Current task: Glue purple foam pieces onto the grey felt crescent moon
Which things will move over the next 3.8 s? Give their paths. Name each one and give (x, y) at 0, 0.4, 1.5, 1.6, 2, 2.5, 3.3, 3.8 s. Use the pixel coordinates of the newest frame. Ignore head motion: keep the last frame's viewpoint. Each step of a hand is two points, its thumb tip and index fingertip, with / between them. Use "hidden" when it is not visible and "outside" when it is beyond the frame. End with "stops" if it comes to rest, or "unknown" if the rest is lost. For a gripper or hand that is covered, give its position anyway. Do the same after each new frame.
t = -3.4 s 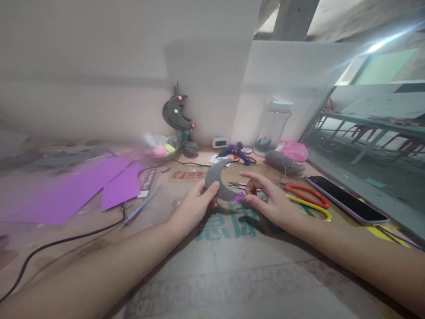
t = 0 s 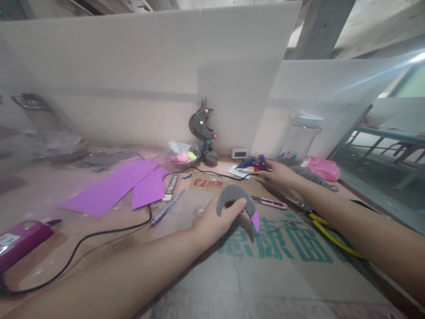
blue hot glue gun: (253, 163) (260, 160) (296, 224) (295, 225) (293, 226) stops
left hand: (246, 200)/(244, 210) (247, 200)/(246, 211) (237, 196)/(236, 209) (237, 196)/(236, 208) (239, 197)/(235, 210) stops
right hand: (257, 173)/(257, 165) (258, 170)/(260, 171) (284, 236)/(291, 234) (284, 236)/(291, 234) (282, 236)/(292, 236) stops

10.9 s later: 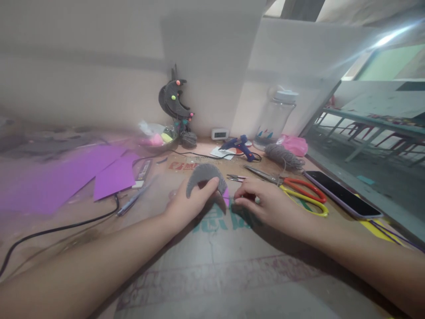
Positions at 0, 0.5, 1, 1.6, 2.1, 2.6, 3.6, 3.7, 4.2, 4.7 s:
right hand: (238, 199)/(237, 202) (235, 193)/(234, 198) (239, 193)/(238, 196) (240, 190)/(235, 194) (246, 183)/(239, 189) (234, 193)/(239, 203) (236, 194)/(238, 203) (236, 193)/(239, 202) (242, 183)/(233, 187) (229, 199)/(232, 204)

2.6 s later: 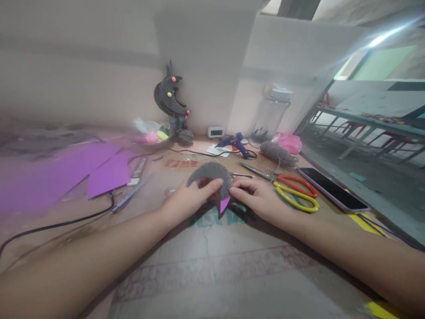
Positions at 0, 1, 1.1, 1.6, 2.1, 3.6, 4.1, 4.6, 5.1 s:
left hand: (223, 179)/(217, 196) (218, 176)/(214, 192) (218, 177)/(214, 194) (219, 178)/(215, 193) (223, 182)/(221, 190) (215, 175)/(210, 193) stops
right hand: (228, 190)/(233, 199) (230, 190)/(232, 199) (230, 189)/(233, 198) (236, 179)/(228, 183) (223, 195)/(227, 200) (244, 180)/(243, 182) (233, 186)/(229, 185) (233, 185)/(234, 196) (230, 193)/(228, 183)

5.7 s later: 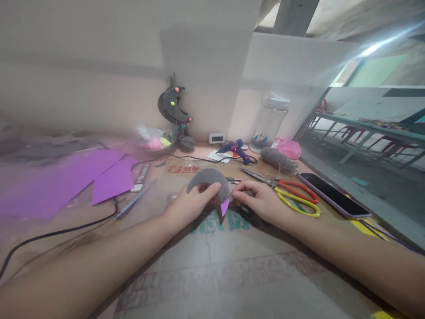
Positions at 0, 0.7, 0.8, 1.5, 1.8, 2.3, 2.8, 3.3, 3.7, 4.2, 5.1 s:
grey crescent moon with purple tip: (211, 176) (211, 176) (211, 177) (221, 176) (220, 175) (209, 170) (209, 171) (206, 168) (208, 170) (207, 170) (204, 169)
blue hot glue gun: (234, 148) (234, 148) (234, 148) (234, 148) (234, 148) (234, 148) (234, 148) (234, 148) (233, 148) (258, 146) (257, 193)
left hand: (218, 183)/(213, 201) (218, 182)/(214, 199) (219, 183)/(216, 198) (230, 195)/(227, 196) (224, 185)/(224, 192) (220, 180)/(216, 187) (220, 186)/(219, 187) (215, 179)/(213, 191) (218, 180)/(215, 182) (216, 179)/(213, 181) (213, 179)/(211, 178)
right hand: (232, 192)/(235, 199) (238, 183)/(231, 188) (235, 185)/(230, 190) (237, 188)/(240, 190) (229, 201)/(223, 199) (233, 190)/(233, 194) (236, 187)/(237, 197) (243, 154)/(245, 147) (232, 155)/(235, 152) (251, 156)/(250, 159) (252, 202)/(254, 199)

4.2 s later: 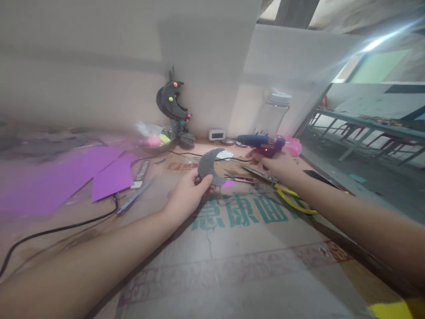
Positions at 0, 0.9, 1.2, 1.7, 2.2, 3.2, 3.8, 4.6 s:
blue hot glue gun: (260, 142) (257, 189) (256, 190) (253, 190) (256, 191) (256, 189) (259, 186) (264, 176)
right hand: (252, 153)/(250, 156) (252, 199)/(254, 195) (252, 199)/(254, 195) (251, 199)/(253, 195) (251, 198)/(252, 194) (252, 198)/(255, 196) (254, 194)/(258, 194) (254, 182)/(256, 182)

